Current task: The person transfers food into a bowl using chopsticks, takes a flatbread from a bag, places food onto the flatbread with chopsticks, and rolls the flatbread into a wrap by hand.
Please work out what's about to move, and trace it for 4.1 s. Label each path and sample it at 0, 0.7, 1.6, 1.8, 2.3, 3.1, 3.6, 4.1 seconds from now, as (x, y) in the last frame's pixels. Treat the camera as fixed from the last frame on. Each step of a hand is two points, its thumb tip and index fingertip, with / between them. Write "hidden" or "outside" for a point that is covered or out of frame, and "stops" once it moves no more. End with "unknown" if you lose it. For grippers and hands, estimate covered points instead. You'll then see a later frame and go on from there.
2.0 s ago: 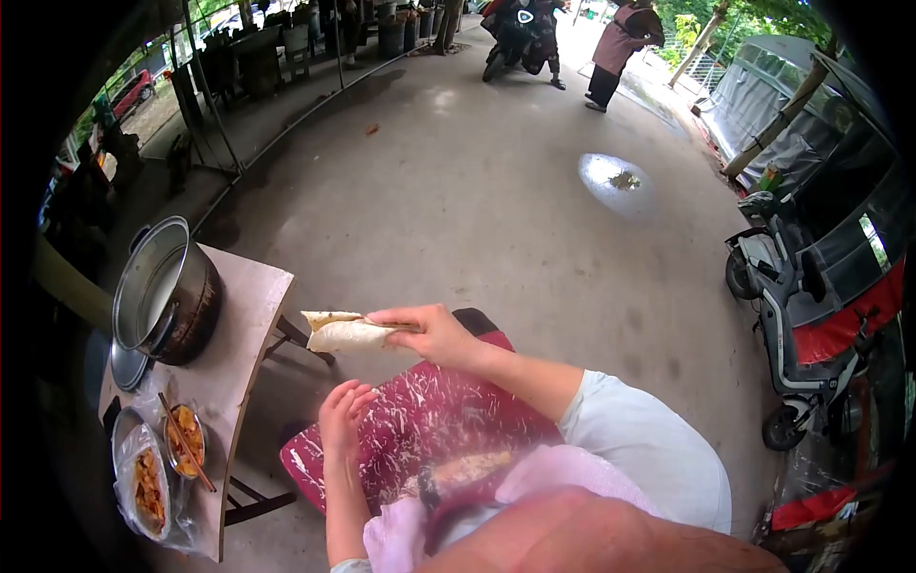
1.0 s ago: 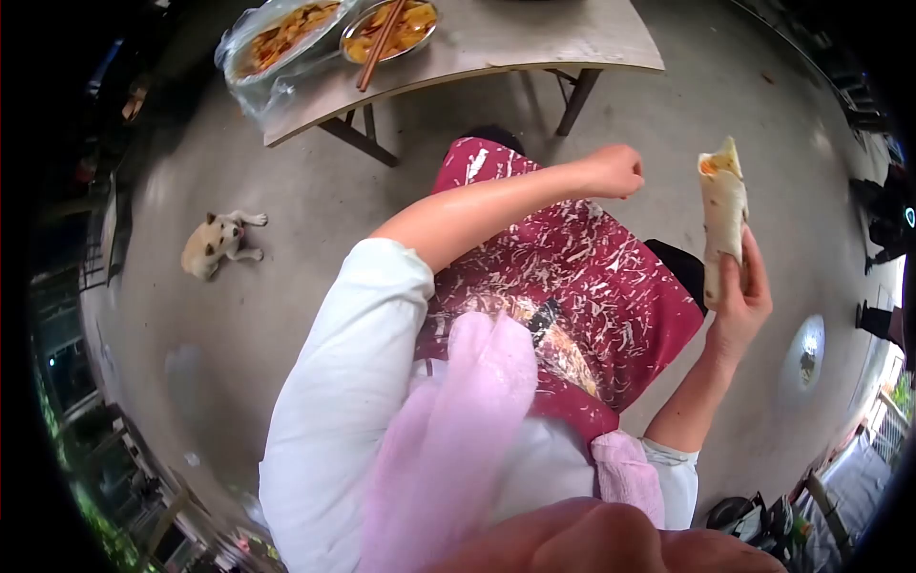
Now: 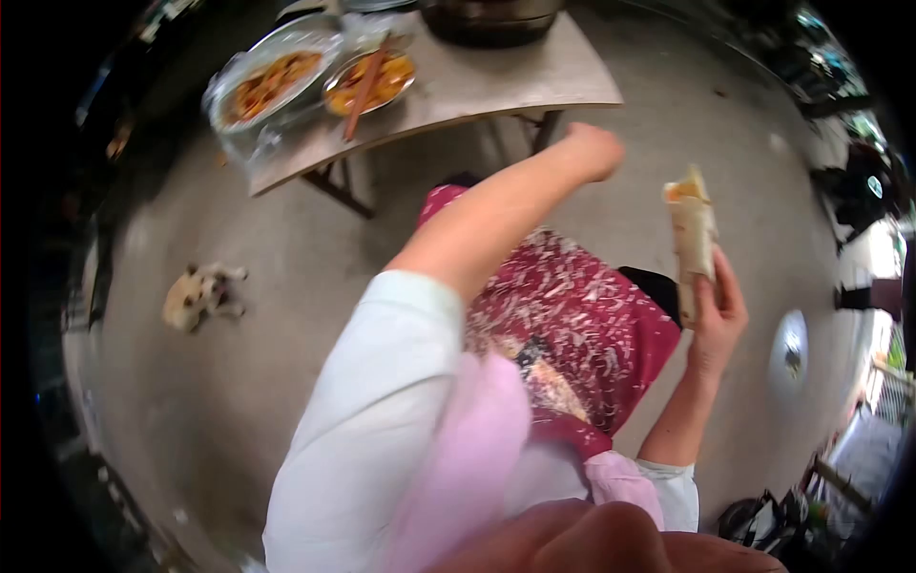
rolled flatbread wrap: (694, 244) (700, 200) (700, 106) (699, 97) (692, 95) (678, 94) (712, 132) (729, 204)
left hand: (593, 168)/(591, 163) (625, 211)/(634, 192) (724, 116)/(722, 83) (726, 104)/(718, 73) (704, 89)/(706, 77) (700, 97)/(689, 67) (749, 156)/(729, 108) (780, 201)/(766, 168)
right hand: (701, 273)/(712, 249) (714, 239)/(723, 208) (716, 149)/(720, 120) (716, 147)/(723, 116) (710, 142)/(718, 116) (699, 140)/(707, 111) (731, 168)/(731, 136) (757, 185)/(751, 194)

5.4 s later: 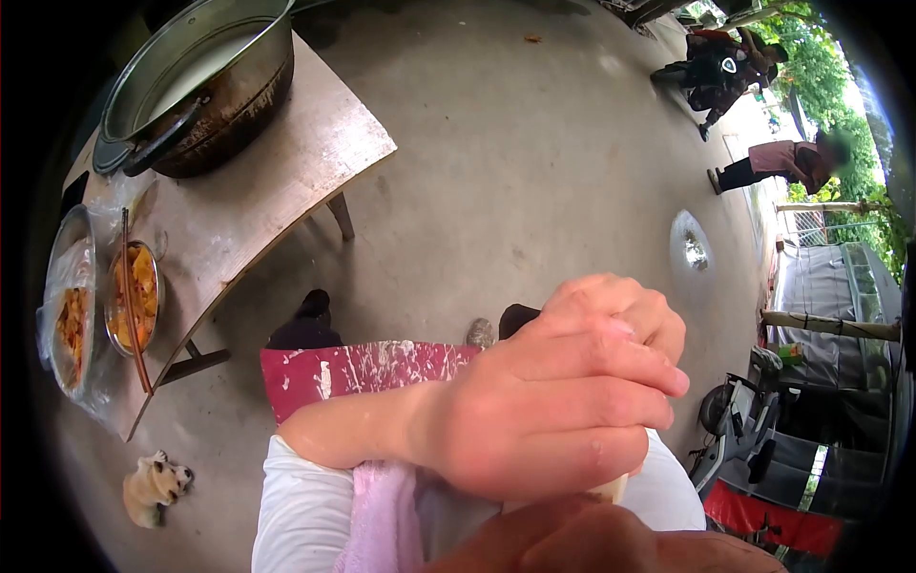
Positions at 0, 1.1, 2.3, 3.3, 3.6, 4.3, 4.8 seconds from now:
rolled flatbread wrap: (608, 491) (615, 482) (513, 267) (507, 243) (505, 241) (502, 236) (501, 234)
left hand: (634, 453)/(627, 442) (634, 425)/(623, 425) (594, 296)/(575, 259) (578, 274)/(567, 239) (574, 271)/(564, 236) (567, 267)/(561, 230) (564, 264)/(560, 226)
right hand: (575, 389)/(576, 383) (577, 370)/(578, 364) (553, 289)/(555, 244) (539, 274)/(543, 225) (537, 274)/(543, 220) stops

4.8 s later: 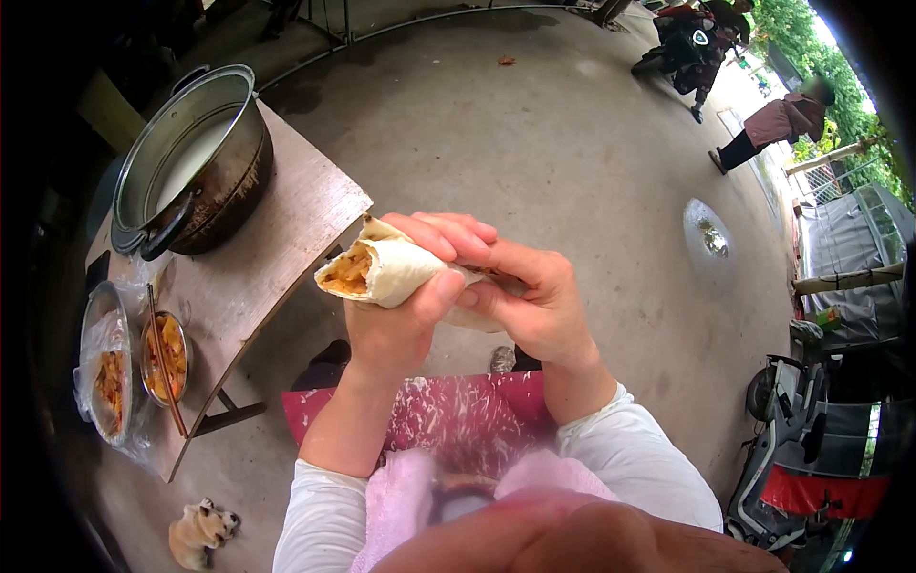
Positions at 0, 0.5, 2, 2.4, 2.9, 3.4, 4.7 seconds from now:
rolled flatbread wrap: (406, 271) (407, 268) (404, 261) (401, 257) stops
left hand: (458, 285)/(441, 254) (458, 281)/(440, 252) (451, 271)/(436, 245) stops

